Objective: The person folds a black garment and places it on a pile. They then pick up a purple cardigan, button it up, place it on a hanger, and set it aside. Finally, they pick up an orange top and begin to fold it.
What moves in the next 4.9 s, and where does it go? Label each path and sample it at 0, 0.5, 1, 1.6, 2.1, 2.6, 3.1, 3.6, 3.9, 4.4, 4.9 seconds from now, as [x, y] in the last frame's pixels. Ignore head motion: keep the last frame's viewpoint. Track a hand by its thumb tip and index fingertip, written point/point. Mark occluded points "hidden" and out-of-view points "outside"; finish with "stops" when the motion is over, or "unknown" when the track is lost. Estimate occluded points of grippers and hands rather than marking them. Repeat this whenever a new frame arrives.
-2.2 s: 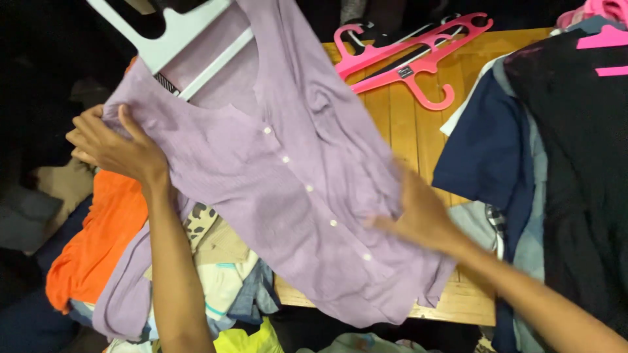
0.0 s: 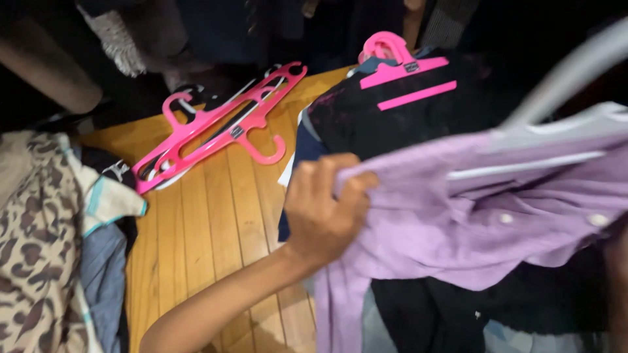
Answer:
purple button-up cardigan: [481, 221] [437, 148] [417, 133] [437, 132] [455, 185] [442, 222] [432, 221] [445, 238] [450, 229] [446, 221] [446, 221]
white plastic hanger: [540, 139] [443, 30] [396, 61] stops
left hand: [356, 174]/[366, 179] [325, 66]/[339, 57] [329, 81]/[327, 80] [431, 194]/[437, 194] [453, 242]/[451, 235] [418, 333]/[414, 303] outside/[341, 328] outside outside/[466, 346] outside/[414, 312] [171, 309]/[149, 282]

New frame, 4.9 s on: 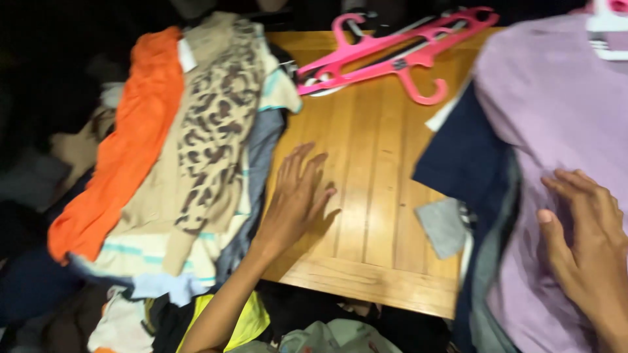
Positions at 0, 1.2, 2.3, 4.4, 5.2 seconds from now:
orange knit top: [128, 142] [128, 142] [208, 169] [362, 189] [349, 149]
left hand: [333, 188]/[326, 158] [196, 170]/[177, 158] [286, 237]/[297, 225] [299, 158]/[293, 152] [242, 62]/[247, 55]
right hand: [541, 214]/[546, 182] [246, 138]/[258, 123] [281, 119]/[279, 106] [499, 124]/[506, 120] [512, 58]/[517, 48]

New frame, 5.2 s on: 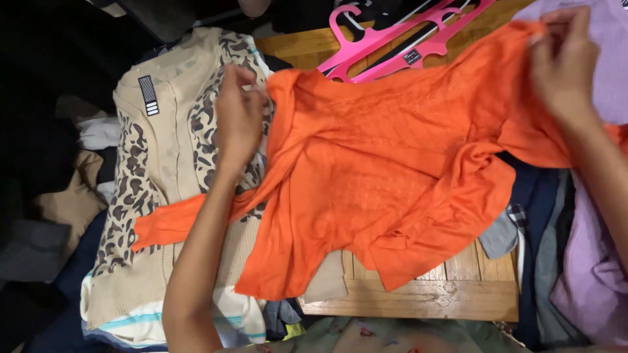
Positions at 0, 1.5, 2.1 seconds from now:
orange knit top: [383, 167] [389, 180] [393, 165]
left hand: [251, 93]/[256, 85] [317, 167]/[303, 140] [255, 108]/[270, 118]
right hand: [546, 39]/[551, 27] [447, 119]/[456, 101] [530, 58]/[540, 60]

